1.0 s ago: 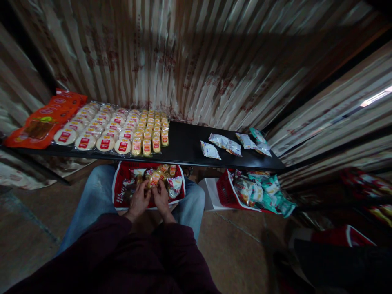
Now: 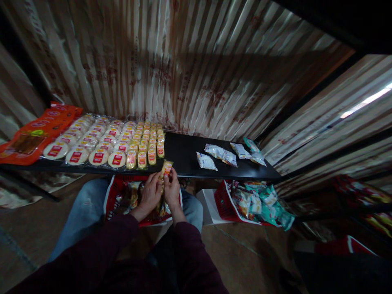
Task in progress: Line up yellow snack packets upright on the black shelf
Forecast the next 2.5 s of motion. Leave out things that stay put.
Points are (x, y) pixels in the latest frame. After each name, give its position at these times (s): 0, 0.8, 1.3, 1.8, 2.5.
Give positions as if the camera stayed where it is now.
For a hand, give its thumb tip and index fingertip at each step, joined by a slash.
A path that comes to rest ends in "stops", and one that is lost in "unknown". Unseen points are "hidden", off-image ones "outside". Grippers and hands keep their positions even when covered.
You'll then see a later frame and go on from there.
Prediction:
yellow snack packet with red label: (166, 170) (163, 155) stops
left hand: (160, 183)/(163, 173) (164, 170)/(166, 162) stops
right hand: (167, 175)/(170, 167) (165, 160)/(165, 154) stops

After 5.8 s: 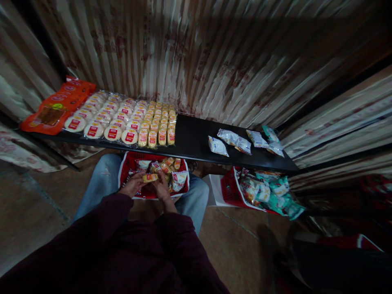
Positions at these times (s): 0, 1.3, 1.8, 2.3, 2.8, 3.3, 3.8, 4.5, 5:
yellow snack packet with red label: (150, 177) (149, 174) (147, 174) (147, 173) (146, 172) (149, 170) (153, 172) (161, 168) (170, 160)
left hand: (144, 181)/(145, 173) (145, 178)/(147, 178) (142, 179)/(145, 178) (142, 180)/(144, 178) (143, 176)/(143, 175) (148, 177)/(146, 173) (149, 182)/(152, 175) (154, 178)/(158, 170) (162, 171)/(166, 162)
right hand: (154, 180)/(157, 171) (153, 179)/(153, 176) (154, 177)/(153, 174) (152, 178)/(150, 175) stops

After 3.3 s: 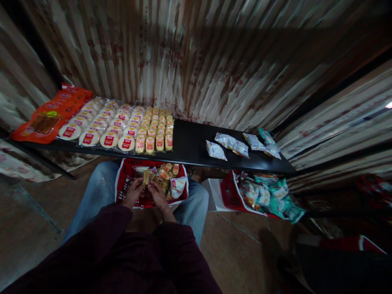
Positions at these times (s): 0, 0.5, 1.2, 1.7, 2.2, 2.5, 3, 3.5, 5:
yellow snack packet with red label: (147, 177) (151, 178) (159, 174) (167, 166) (172, 149) (171, 148) stops
left hand: (146, 184)/(144, 180) (147, 190)/(150, 182) (152, 185)/(155, 177) (160, 178)/(164, 168) (165, 162)/(168, 152) (165, 160)/(168, 150) stops

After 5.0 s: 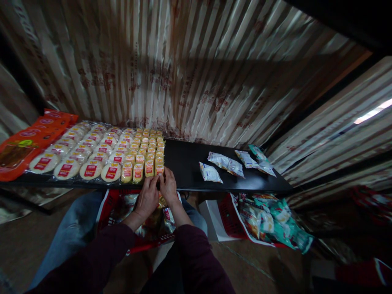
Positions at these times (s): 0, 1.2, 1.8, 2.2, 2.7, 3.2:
left hand: (154, 188)/(159, 175) (163, 183)/(167, 172) (162, 185)/(167, 172) (141, 226)/(147, 225) (125, 235)/(126, 240) (142, 210)/(141, 205)
right hand: (161, 173)/(161, 166) (170, 145)/(166, 144) (179, 154)/(172, 150) (160, 200)/(153, 198) (136, 237)/(131, 236) (153, 221)/(154, 210)

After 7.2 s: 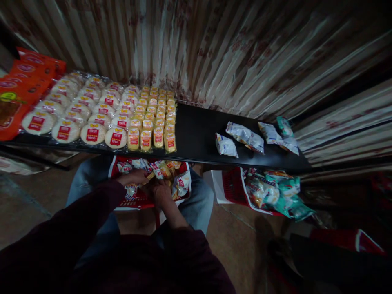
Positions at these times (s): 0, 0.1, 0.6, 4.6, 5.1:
yellow snack packet with red label: (150, 176) (148, 173) (138, 182) (152, 179) (158, 177)
left hand: (149, 183)/(147, 182) (149, 179)/(147, 179) (142, 187)/(140, 183) (152, 197)/(153, 194) (157, 201)/(159, 199)
right hand: (150, 192)/(150, 191) (151, 192)/(150, 190) (163, 193)/(163, 189) (153, 182)/(152, 177) (158, 196)/(157, 185)

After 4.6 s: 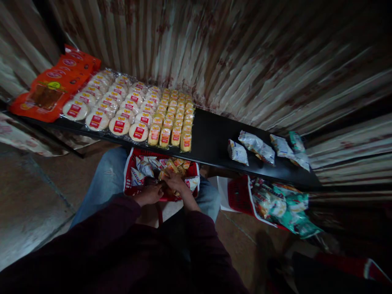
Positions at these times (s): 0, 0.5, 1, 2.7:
yellow snack packet with red label: (163, 175) (169, 174) (170, 173) (167, 166)
left hand: (162, 192)/(162, 189) (166, 196)/(168, 195) (166, 193)/(168, 194) unknown
right hand: (164, 178)/(163, 173) (168, 192)/(167, 181) (164, 194)/(166, 182) (168, 185)/(167, 180)

